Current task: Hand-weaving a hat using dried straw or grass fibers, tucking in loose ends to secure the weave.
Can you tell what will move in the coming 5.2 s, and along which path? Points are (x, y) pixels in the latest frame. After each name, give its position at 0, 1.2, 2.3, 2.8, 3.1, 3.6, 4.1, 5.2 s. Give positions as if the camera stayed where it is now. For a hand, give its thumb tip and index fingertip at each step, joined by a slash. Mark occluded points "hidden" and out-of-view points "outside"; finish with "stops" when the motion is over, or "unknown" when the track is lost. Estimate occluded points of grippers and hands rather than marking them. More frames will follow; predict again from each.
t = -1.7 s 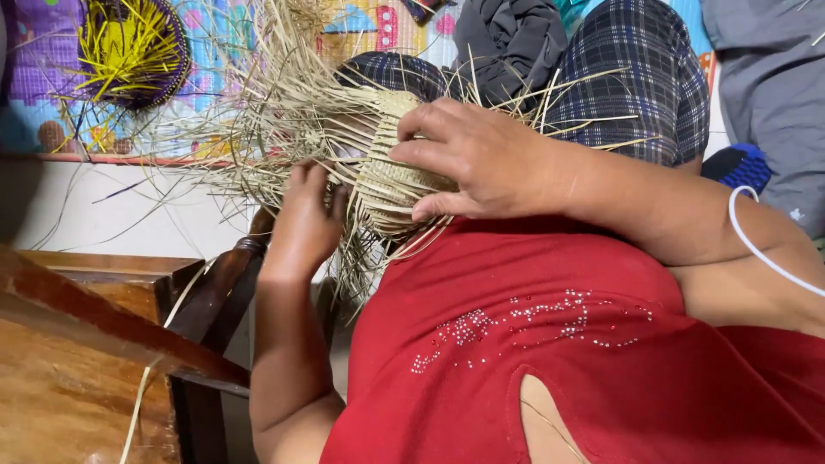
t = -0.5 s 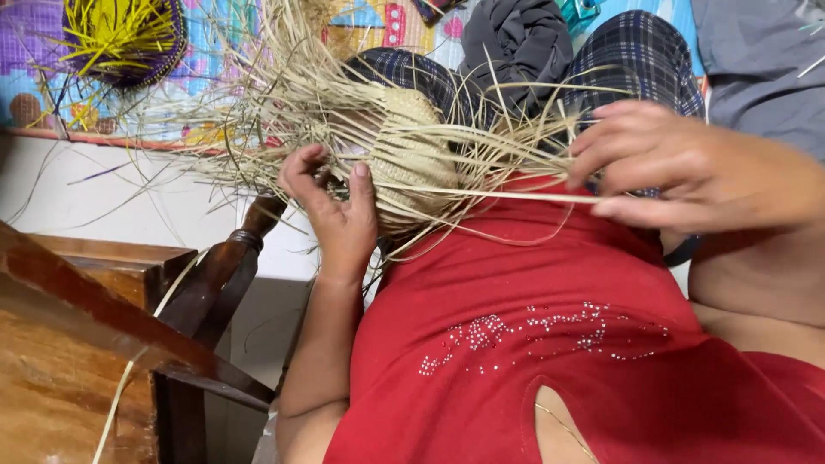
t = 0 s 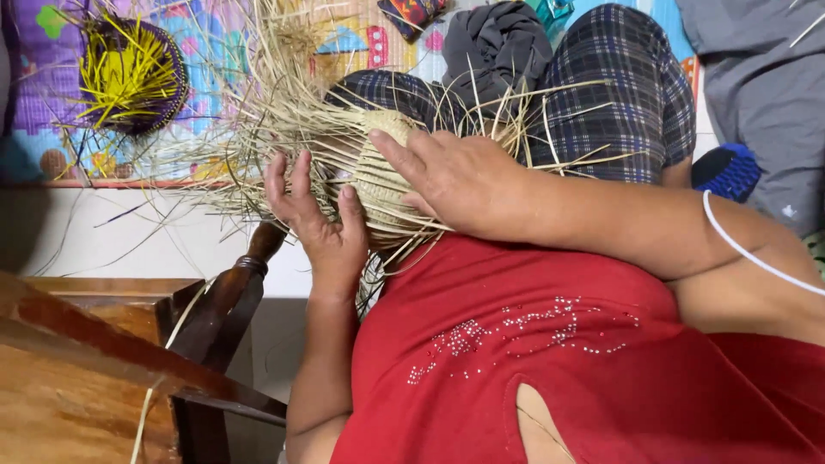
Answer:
partly woven straw hat: (387, 174) (378, 175) (383, 166) (382, 171) (373, 170) (379, 170) (405, 172) (380, 176)
left hand: (347, 182)/(301, 148) (373, 228)/(314, 180) (437, 209)/(389, 150) (435, 209)/(400, 162) (433, 207)/(401, 166) (422, 198)/(398, 158) (396, 198)/(371, 150) (328, 254)/(325, 215)
right hand: (407, 203)/(380, 127) (414, 195)/(400, 148) (405, 143)/(408, 139) (381, 152)/(390, 149) (376, 150)/(382, 148) (330, 159)/(334, 166) (326, 365)/(298, 350) (394, 224)/(359, 145)

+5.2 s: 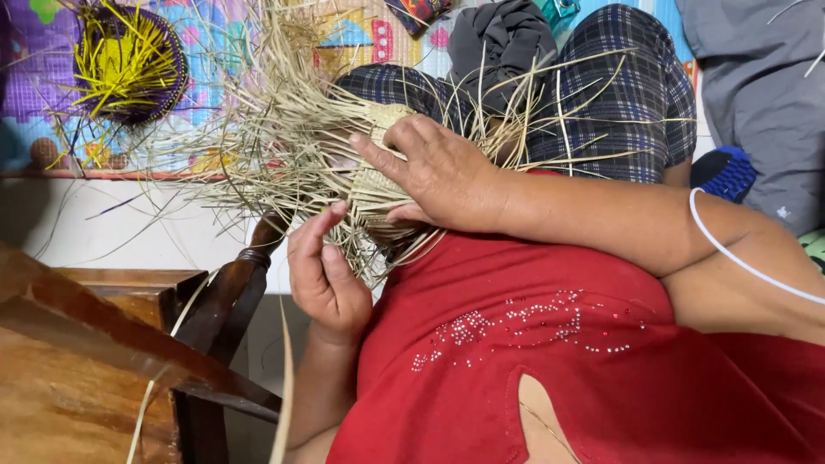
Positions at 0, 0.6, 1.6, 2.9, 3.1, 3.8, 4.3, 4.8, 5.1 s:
partly woven straw hat: (380, 168) (378, 171) (371, 170) (370, 169) (369, 170) stops
left hand: (328, 244)/(326, 205) (348, 210)/(343, 207) (317, 230)/(311, 213) (343, 197)/(326, 201) (339, 193)/(323, 198) (343, 170)/(324, 171) (340, 143)/(322, 155) (339, 217)/(347, 230) (333, 216)/(336, 231)
right hand: (393, 217)/(360, 135) (389, 219)/(352, 164) (385, 218)/(347, 173) (382, 220)/(337, 142) (383, 220)/(342, 141) (385, 222)/(347, 139) (389, 220)/(350, 141) (385, 219)/(351, 130) (384, 223)/(344, 133)

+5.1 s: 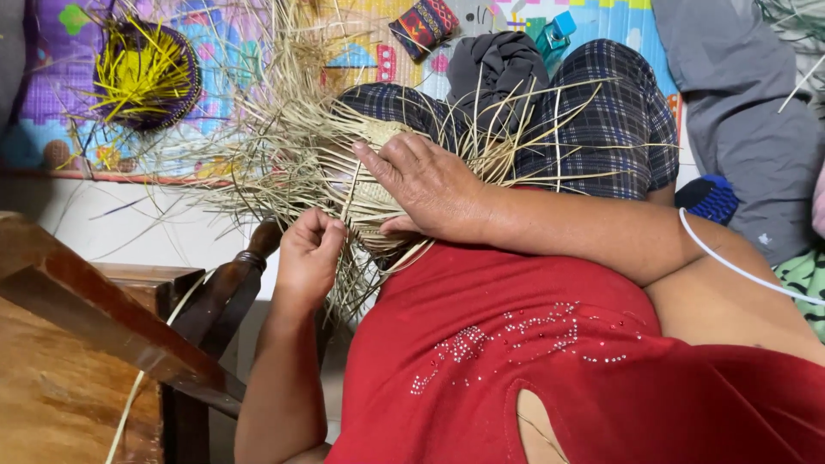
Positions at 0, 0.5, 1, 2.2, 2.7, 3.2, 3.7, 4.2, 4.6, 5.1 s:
partly woven straw hat: (374, 183) (368, 189) (388, 187) (391, 200) (393, 203) (394, 201) (401, 202) (396, 193) (396, 185) (394, 183)
left hand: (341, 223)/(342, 237) (330, 221)/(334, 238) (338, 225)/(337, 239) (345, 235)/(345, 243) (346, 234)/(345, 247) (359, 240)/(357, 257) (366, 246)/(367, 263) (358, 249)/(355, 264) (366, 251)/(362, 264) (369, 234)/(367, 247)
right hand: (389, 232)/(359, 143) (390, 243)/(350, 152) (379, 164)/(365, 154) (387, 193)/(369, 188) (363, 197)/(364, 192) (355, 195)/(355, 193) (345, 204)/(349, 198) (356, 193)/(359, 188) (395, 239)/(366, 210) (396, 243)/(367, 213)

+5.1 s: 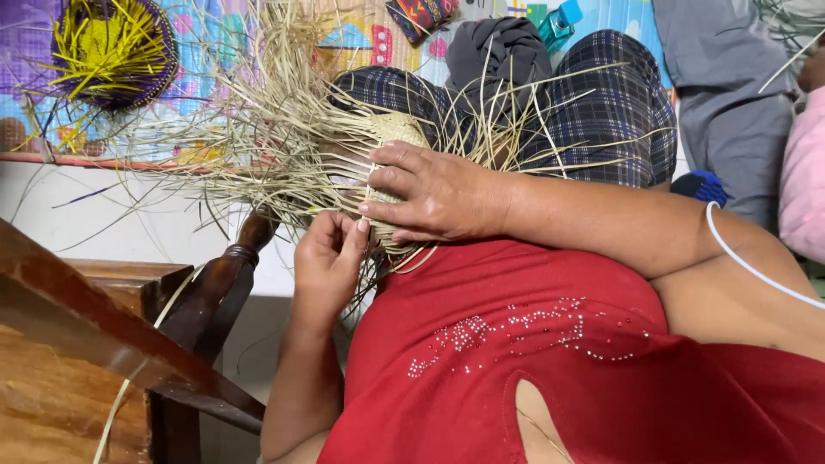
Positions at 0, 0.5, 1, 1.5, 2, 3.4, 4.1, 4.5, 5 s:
partly woven straw hat: (389, 174) (397, 184) (394, 175) (404, 177) (407, 188) (393, 175) (392, 176) (390, 176) (388, 185)
left hand: (362, 226)/(360, 240) (361, 226)/(356, 241) (371, 215)/(363, 228) (373, 224)/(367, 234) (375, 223)/(366, 230) (370, 223)/(364, 230) (367, 215)/(361, 223) (366, 214)/(359, 221) (369, 217)/(360, 229)
right hand: (391, 237)/(361, 205) (428, 147)/(414, 102) (402, 158)/(397, 132) (416, 136)/(394, 117) (407, 142)/(413, 121) (402, 236)/(375, 195) (396, 229)/(369, 196) (393, 235)/(361, 201) (406, 251)/(360, 175)

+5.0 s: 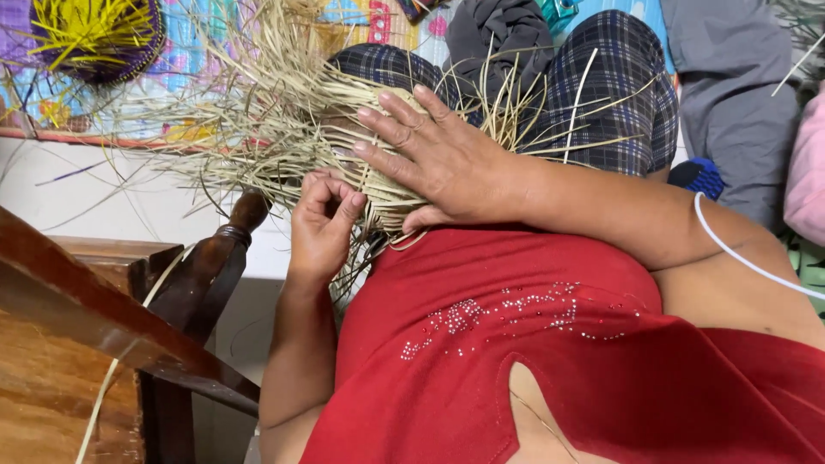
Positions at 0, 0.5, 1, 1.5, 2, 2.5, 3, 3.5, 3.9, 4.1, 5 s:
partly woven straw hat: (387, 161) (377, 162) (373, 167) (391, 164) (394, 165) (403, 167) (390, 147) (384, 145) stops
left hand: (366, 194)/(356, 207) (345, 190)/(347, 195) (349, 187)/(352, 205) (362, 193)/(359, 207) (362, 192)/(359, 208) (358, 195)/(363, 193) (357, 189)/(356, 206) (340, 184)/(345, 204) (345, 180)/(345, 204) (350, 182)/(346, 205) (358, 175)/(357, 201)
right hand: (403, 230)/(358, 148) (380, 217)/(341, 124) (384, 216)/(347, 124) (401, 157)/(378, 84) (360, 173)/(357, 175) (317, 175)/(321, 160) (391, 220)/(408, 202) (395, 203)/(401, 201) (390, 213)/(397, 204) (399, 218)/(411, 211) (370, 184)/(374, 199)

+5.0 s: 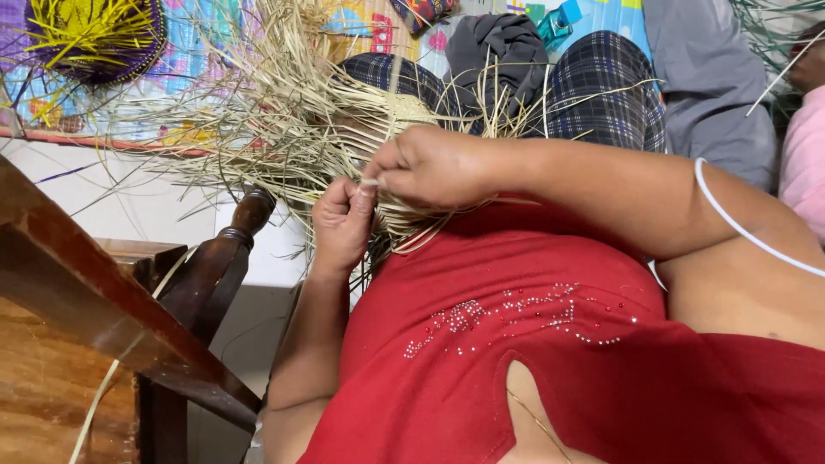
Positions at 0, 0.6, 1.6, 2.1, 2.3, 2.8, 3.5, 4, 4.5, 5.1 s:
partly woven straw hat: (393, 157) (397, 170) (408, 174) (413, 171) (414, 170) (410, 173) (402, 152) (397, 155) (398, 152) (401, 159)
left hand: (370, 183)/(369, 208) (365, 185)/(358, 211) (366, 194)/(360, 212) (362, 192)/(362, 207) (361, 190)/(356, 210) (352, 185)/(346, 212) (347, 176)/(343, 192) (341, 173)/(334, 182) (358, 171)/(344, 180) (363, 169)/(348, 181)
right hand: (384, 190)/(387, 205) (371, 171)/(364, 176) (339, 161)/(365, 155) (365, 173)/(376, 173) (359, 175)/(361, 171) (340, 173)/(341, 167) (407, 202)/(406, 200) (403, 207)/(404, 206) (417, 187)/(418, 187) (400, 176)/(413, 180)

